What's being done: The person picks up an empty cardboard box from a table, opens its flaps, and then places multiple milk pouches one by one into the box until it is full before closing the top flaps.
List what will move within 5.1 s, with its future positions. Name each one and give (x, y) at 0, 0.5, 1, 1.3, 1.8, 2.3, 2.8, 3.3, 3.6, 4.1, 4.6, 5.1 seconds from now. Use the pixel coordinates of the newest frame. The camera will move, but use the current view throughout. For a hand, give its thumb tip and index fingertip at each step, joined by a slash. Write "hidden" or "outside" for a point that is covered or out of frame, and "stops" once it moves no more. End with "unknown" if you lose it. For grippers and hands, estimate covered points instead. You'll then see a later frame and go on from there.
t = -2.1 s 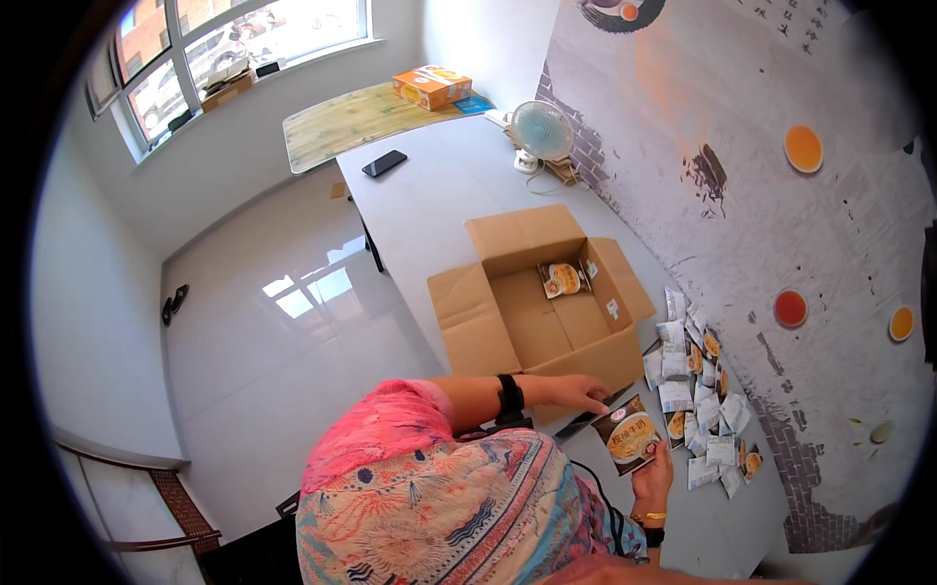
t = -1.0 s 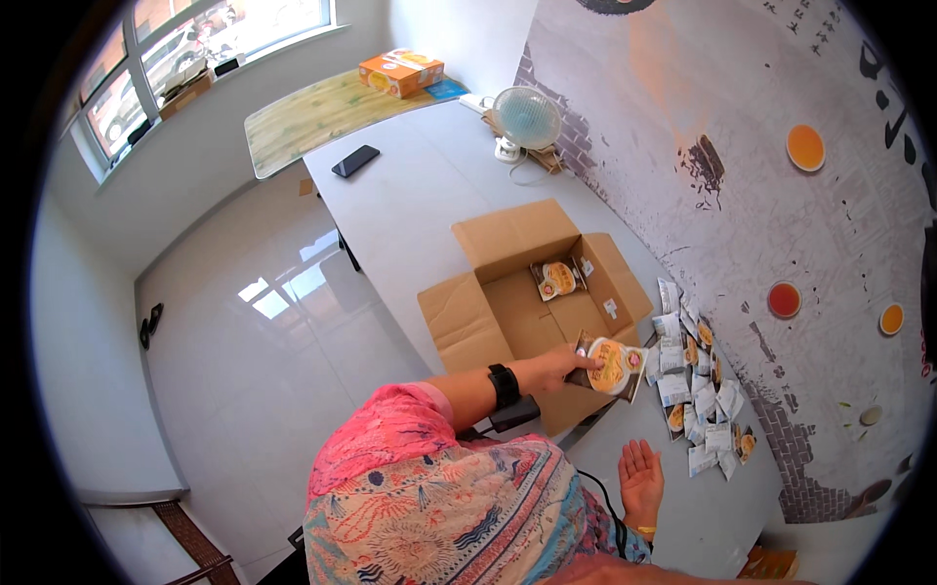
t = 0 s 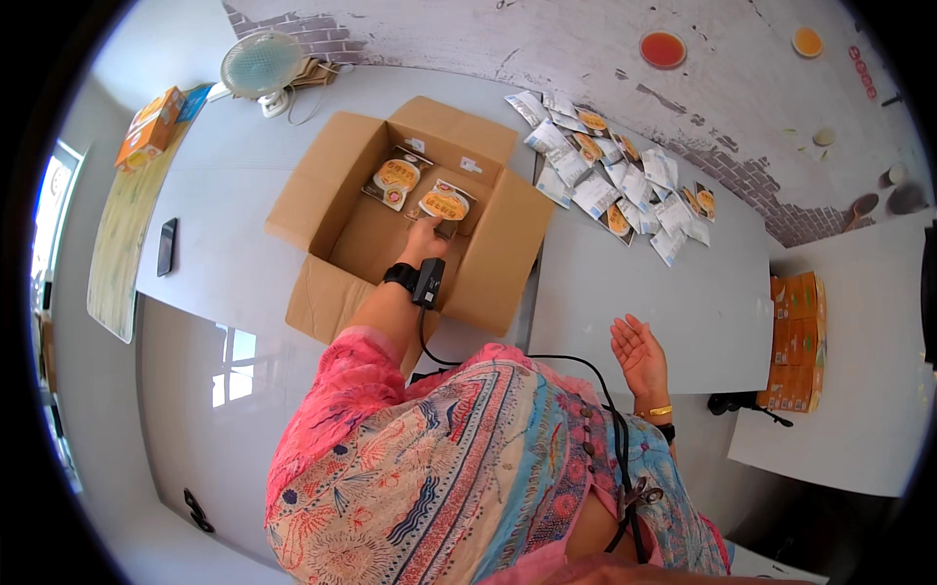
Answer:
brown and white milk pouch: (672, 214) (672, 214) (672, 214) (672, 214) (672, 214) (672, 214) (665, 211) (668, 214) (660, 241) (584, 296) (562, 305) (434, 241)
left hand: (438, 214)/(443, 209) (444, 211)/(445, 209) (422, 205)/(428, 205) (413, 218)/(422, 220) (389, 252)/(399, 248) (383, 285)/(392, 278) (382, 304)/(391, 296) (397, 295)/(405, 289) (423, 288)/(428, 284) (531, 313)/(535, 267) (548, 311)/(557, 289) (432, 241)/(430, 217)
right hand: (648, 326)/(628, 318) (647, 332)/(629, 324) (634, 317)/(616, 311) (630, 313)/(611, 308) (633, 280)/(617, 278) (660, 236)/(654, 237) (654, 225)/(646, 229) (675, 211)/(666, 216) (665, 236)/(658, 240) (607, 286)/(601, 288) (607, 296)/(596, 300) (638, 324)/(630, 321)

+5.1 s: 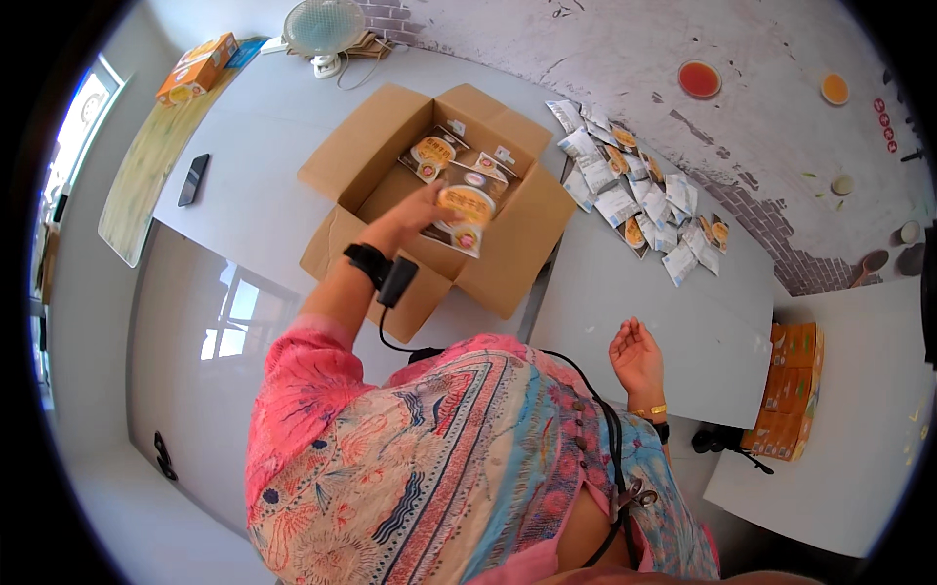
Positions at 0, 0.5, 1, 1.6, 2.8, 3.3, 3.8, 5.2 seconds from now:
brown and white milk pouch: (464, 209) (400, 204) (396, 206) hidden (393, 207) stops
left hand: (460, 213)/(461, 192) (395, 213)/(396, 187) (382, 209)/(384, 190) (429, 173)/(432, 149) (476, 268)/(477, 219) (460, 297)/(473, 245) (456, 304)/(465, 253) (446, 308)/(442, 250)
right hand: (643, 326)/(635, 321) (647, 340)/(641, 335) (642, 337)/(636, 331) (640, 348)/(634, 343) (625, 313)/(618, 309) (670, 283)/(665, 279) (712, 257)/(706, 254) (721, 246)/(718, 253)

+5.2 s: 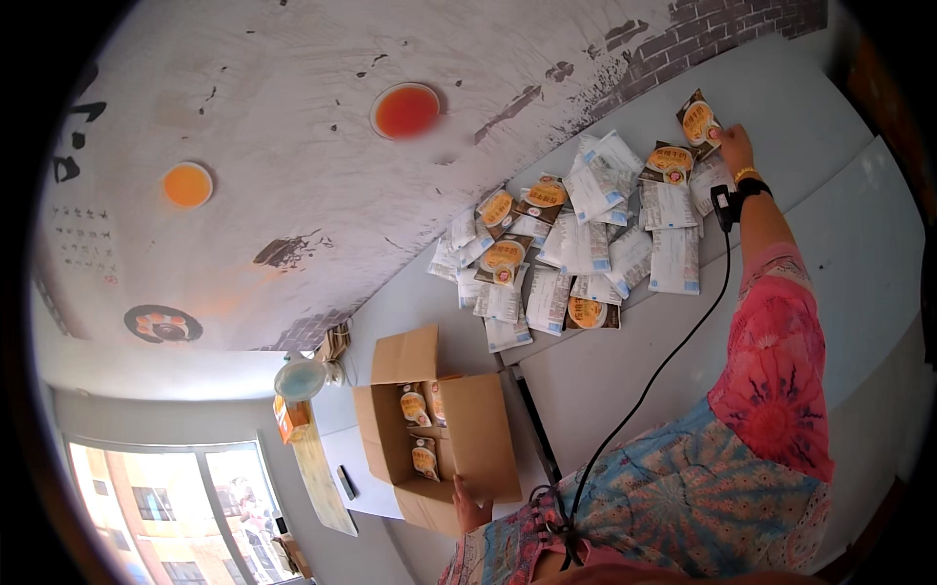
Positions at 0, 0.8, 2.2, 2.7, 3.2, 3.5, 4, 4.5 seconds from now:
brown and white milk pouch: (700, 123) (705, 303) (437, 470) (464, 450) (466, 452) (465, 450) (455, 461) (455, 461)
left hand: (490, 499)/(453, 477) (488, 469)/(460, 450) (443, 456)/(448, 437) (470, 438)/(461, 420) (473, 443)/(462, 427) (472, 445)/(459, 433) (468, 453)/(459, 440) (474, 478)/(462, 460)
right hand: (716, 127)/(725, 137) (724, 299)/(737, 300) (545, 506)/(541, 499) unknown

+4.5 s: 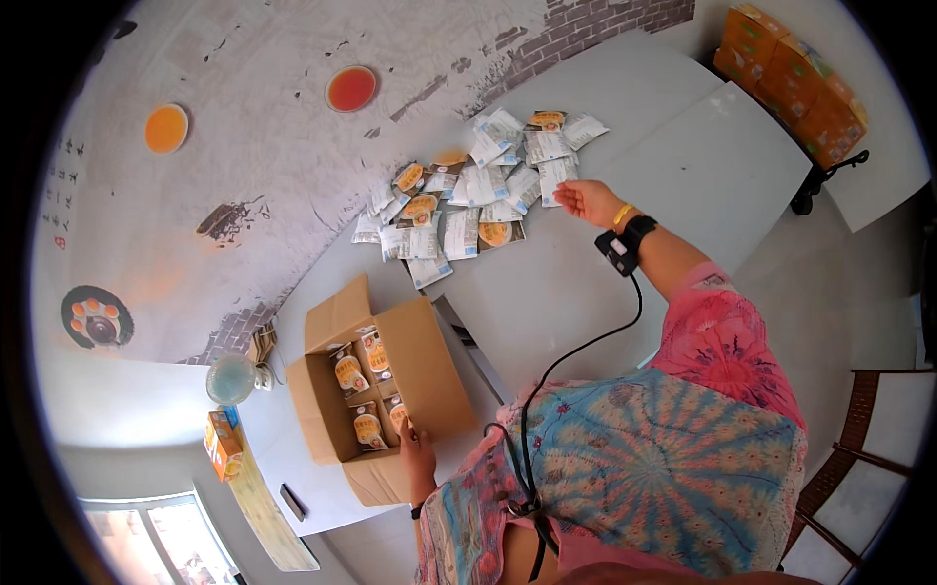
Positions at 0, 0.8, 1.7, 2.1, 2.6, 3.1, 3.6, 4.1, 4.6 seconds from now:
brown and white milk pouch: (546, 120) (547, 123) (548, 150) (511, 259) (454, 392) (442, 408) (369, 414) stops
left hand: (423, 434)/(406, 419) (437, 447)/(410, 433) (432, 439)/(409, 427) (422, 405)/(410, 391) (442, 392)/(461, 378) (440, 394)/(447, 377) (368, 403)/(361, 388) (371, 411)/(359, 400) (374, 409)/(355, 399)
right hand: (567, 183)/(559, 188) (560, 132)/(555, 139) (565, 155)/(564, 159) (545, 256)/(546, 259) (493, 381)/(503, 384) (490, 414)/(496, 415) (531, 375)/(524, 376) unknown

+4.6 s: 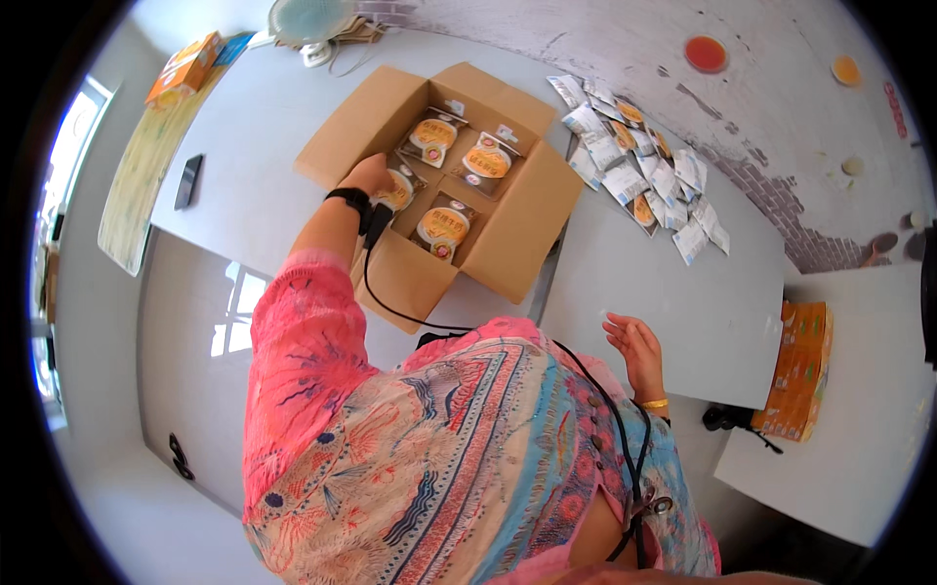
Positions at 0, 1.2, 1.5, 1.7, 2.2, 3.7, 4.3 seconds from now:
brown and white milk pouch: (688, 168) (688, 168) (688, 168) (688, 168) (686, 170) (625, 271) (582, 255)
left hand: (389, 189)/(379, 162) (463, 264)/(455, 221) (455, 264)/(448, 222) (451, 268)/(440, 226) (457, 273)/(442, 232) (532, 249)/(529, 220) (548, 260)/(563, 250)
right hand: (632, 324)/(618, 318) (667, 249)/(657, 249) (689, 212)/(686, 209) (693, 200)/(692, 194) (690, 193)/(691, 184) (660, 282)/(651, 282) (639, 286)/(626, 279)

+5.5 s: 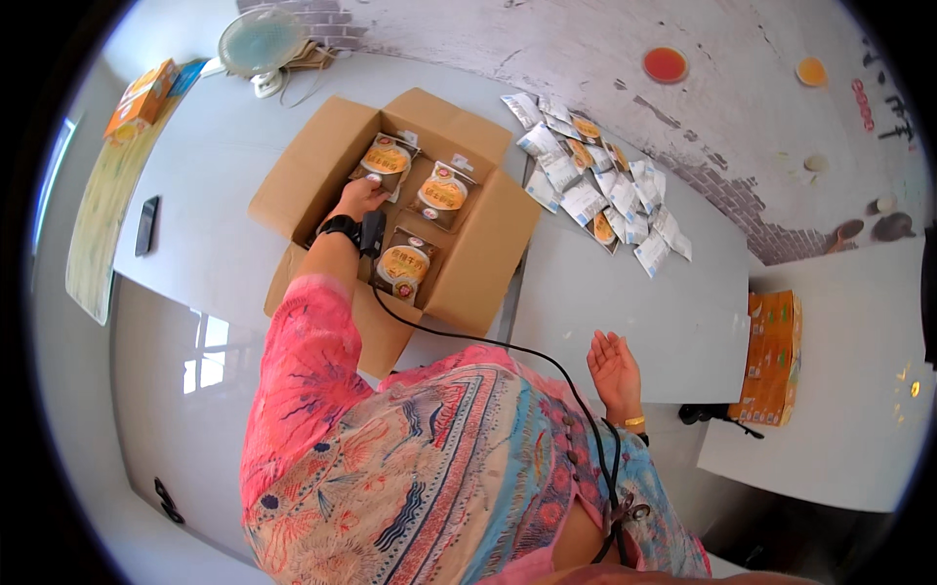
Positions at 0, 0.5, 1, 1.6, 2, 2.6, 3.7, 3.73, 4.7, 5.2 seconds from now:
brown and white milk pouch: (647, 189) (647, 189) (647, 189) (647, 189) (646, 193) (657, 201) (544, 319) (543, 319) (440, 192) (442, 190)
left hand: (375, 186)/(377, 183) (374, 188)/(376, 186) (420, 281)/(413, 253) (411, 314)/(403, 275) (409, 317)/(402, 276) (409, 312)/(401, 272) (536, 319)/(548, 310) (534, 319)/(546, 309) (434, 193)/(433, 189) (437, 191)/(425, 182)
right hand: (623, 340)/(610, 337) (614, 320)/(602, 318) (637, 253)/(632, 254) (644, 215)/(647, 211) (642, 210)/(641, 206) (662, 205)/(668, 203) (600, 312)/(592, 315) (600, 313)/(590, 314) (637, 369)/(625, 363) (637, 371)/(625, 366)

